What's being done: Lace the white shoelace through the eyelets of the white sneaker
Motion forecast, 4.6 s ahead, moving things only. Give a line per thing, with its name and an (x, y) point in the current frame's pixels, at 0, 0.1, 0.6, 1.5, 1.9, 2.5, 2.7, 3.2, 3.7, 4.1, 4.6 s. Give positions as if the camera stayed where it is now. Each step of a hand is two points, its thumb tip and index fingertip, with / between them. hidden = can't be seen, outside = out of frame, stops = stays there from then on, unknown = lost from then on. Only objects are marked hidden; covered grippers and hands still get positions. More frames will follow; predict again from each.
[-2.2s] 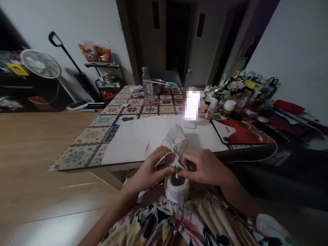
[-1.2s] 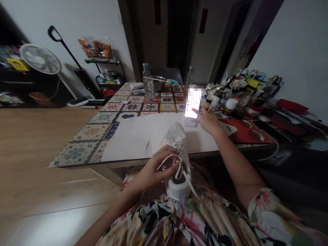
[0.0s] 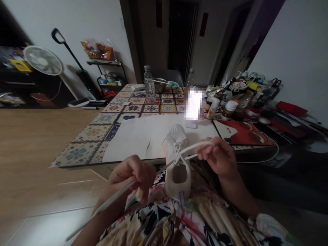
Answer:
white shoelace: (178, 155) (178, 156) (176, 163) (176, 159) (178, 151) (178, 155) (179, 156) (179, 157) (179, 154) stops
left hand: (134, 185)/(137, 184) (143, 185)/(144, 187) (175, 172)/(172, 174) (173, 169)/(172, 168) (157, 146)/(155, 151) (166, 154)/(166, 159) (168, 162)/(166, 167) (163, 164)/(161, 167) (180, 162)/(178, 156) (182, 158)/(175, 158) (178, 160)/(175, 157)
right hand: (215, 148)/(207, 154) (220, 145)/(211, 149) (176, 177)/(174, 176) (176, 174)/(172, 173) (202, 144)/(202, 149) (191, 152)/(195, 161) (189, 157)/(194, 161) (202, 163)/(201, 164) (179, 156)/(179, 155) (179, 156)/(181, 156) (180, 157)/(175, 155)

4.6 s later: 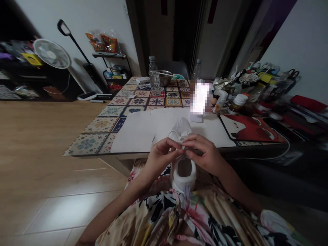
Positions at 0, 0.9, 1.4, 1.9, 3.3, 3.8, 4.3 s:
white shoelace: (183, 146) (184, 148) (185, 149) (188, 155) (183, 148) (182, 154) (186, 155)
left hand: (184, 153)/(180, 150) (180, 145)/(176, 149) (178, 145)/(176, 144) (181, 159)/(183, 154) (152, 153)/(155, 162) (185, 170)/(187, 158) (187, 168)/(185, 169)
right hand: (185, 151)/(181, 148) (187, 162)/(189, 163) (188, 159)/(187, 157) (210, 186)/(205, 188) (207, 163)/(205, 167) (189, 164)/(184, 165) (193, 153)/(194, 162)

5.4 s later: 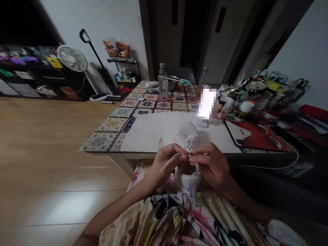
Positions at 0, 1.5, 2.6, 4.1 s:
left hand: (187, 156)/(184, 158) (178, 156)/(174, 159) (189, 157)/(186, 156) (185, 146)/(180, 151)
right hand: (195, 162)/(189, 163) (214, 156)/(213, 160) (188, 160)/(190, 158) (194, 170)/(192, 175)

